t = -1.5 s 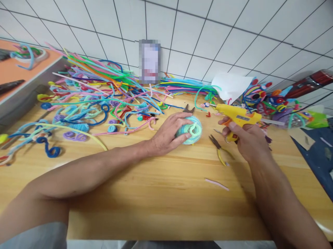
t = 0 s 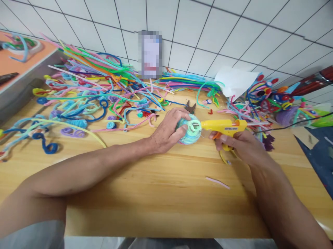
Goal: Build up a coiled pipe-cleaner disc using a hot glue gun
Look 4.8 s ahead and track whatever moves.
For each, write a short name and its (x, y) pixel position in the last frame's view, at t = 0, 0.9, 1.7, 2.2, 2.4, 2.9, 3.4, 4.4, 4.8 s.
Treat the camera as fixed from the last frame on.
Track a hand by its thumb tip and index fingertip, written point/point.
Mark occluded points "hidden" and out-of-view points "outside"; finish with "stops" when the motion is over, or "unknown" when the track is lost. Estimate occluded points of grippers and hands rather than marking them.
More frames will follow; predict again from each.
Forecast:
yellow hot glue gun: (227, 128) (226, 129) (226, 130) (227, 131) (235, 125) (231, 126) (228, 129) stops
left hand: (187, 126)/(190, 121) (185, 121)/(185, 123) (194, 133)/(188, 117) (190, 133)/(189, 118) (190, 132)/(190, 118) (192, 130)/(194, 115) (193, 134)/(194, 117) (193, 135)/(191, 126) (193, 136)/(192, 125)
right hand: (219, 135)/(214, 138) (219, 136)/(216, 141) (216, 138)/(214, 140) (217, 139)/(216, 145) (224, 131)/(219, 133) (221, 133)/(218, 136) (217, 137)/(216, 142) (215, 140)/(215, 144) (215, 138)/(212, 142)

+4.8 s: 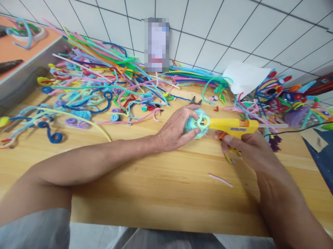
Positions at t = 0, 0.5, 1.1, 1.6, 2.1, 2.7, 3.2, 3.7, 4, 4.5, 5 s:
left hand: (199, 132)/(198, 121) (200, 133)/(200, 118) (200, 134)/(202, 112) (200, 134)/(203, 117) (200, 134)/(203, 118) (200, 134)/(203, 118) (201, 134)/(203, 118) (200, 134)/(199, 114) (200, 133)/(195, 118) (200, 133)/(195, 121) (199, 132)/(198, 121)
right hand: (222, 135)/(218, 139) (222, 134)/(220, 139) (224, 133)/(222, 140) (223, 135)/(219, 138) (221, 134)/(223, 144) (222, 133)/(222, 140) (222, 133)/(225, 143) (224, 132)/(227, 144) (224, 133)/(227, 144) (223, 133)/(228, 147) (221, 133)/(230, 149)

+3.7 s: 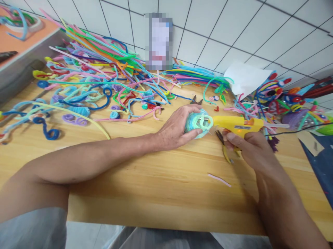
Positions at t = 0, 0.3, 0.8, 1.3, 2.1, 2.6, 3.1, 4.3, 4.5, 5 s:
yellow hot glue gun: (240, 125) (239, 126) (239, 126) (239, 126) (246, 122) (332, 150) (313, 156) (319, 158) stops
left hand: (201, 133)/(201, 113) (201, 133)/(196, 117) (201, 133)/(196, 120) (200, 132)/(199, 120) (200, 131)/(198, 118) (198, 129)/(195, 117) (199, 131)/(196, 118) (198, 130)/(201, 124) (198, 130)/(200, 124) (198, 129)/(202, 128)
right hand: (225, 132)/(227, 144) (225, 132)/(227, 145) (224, 133)/(229, 147) (223, 132)/(231, 149) (235, 129)/(230, 137) (306, 145)/(302, 150) (301, 162)/(308, 167) (209, 123)/(207, 125) (209, 124)/(207, 127) (209, 126)/(206, 129)

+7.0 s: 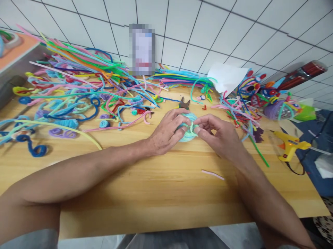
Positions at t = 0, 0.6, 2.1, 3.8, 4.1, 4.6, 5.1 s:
yellow hot glue gun: (291, 144) (291, 144) (291, 144) (294, 139) (252, 137) (226, 139) (223, 135)
left hand: (186, 128)/(189, 127) (186, 128)/(189, 125) (187, 133)/(189, 123) (183, 131)/(189, 122) (183, 133)/(190, 122) (184, 132)/(190, 121) (184, 128)/(189, 119)
right hand: (196, 129)/(194, 126) (197, 129)/(193, 127) (198, 126)/(193, 123) (277, 132)/(284, 141) (240, 143)/(238, 142) (219, 146)/(217, 143) (216, 142)/(213, 141)

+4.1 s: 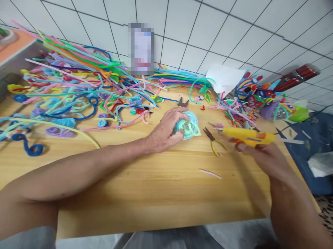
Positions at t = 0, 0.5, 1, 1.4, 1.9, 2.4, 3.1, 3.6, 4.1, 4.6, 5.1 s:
yellow hot glue gun: (249, 137) (226, 139) (222, 135) (218, 132) (214, 128) (215, 131) (213, 131) stops
right hand: (238, 143)/(236, 142) (217, 146)/(216, 143) (214, 142)/(211, 141) (212, 140)/(210, 138) (212, 137)/(210, 135) (211, 139)/(211, 136) (209, 139)/(217, 141) (209, 139)/(218, 142) (209, 140)/(218, 142) (209, 141)/(217, 141) (212, 140)/(217, 141)

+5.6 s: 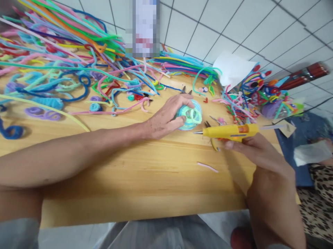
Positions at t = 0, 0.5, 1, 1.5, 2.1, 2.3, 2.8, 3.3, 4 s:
yellow hot glue gun: (233, 132) (306, 144) (284, 144) stops
small metal scissors: (217, 121) (217, 121) (217, 121) (216, 120) (205, 133) (196, 131) (193, 125) stops
right hand: (222, 146)/(221, 142) (280, 137)/(278, 141) (264, 148)/(271, 149) (219, 123)/(218, 122) (208, 135)/(205, 132) (197, 134)/(191, 128) (196, 131)/(190, 124) stops

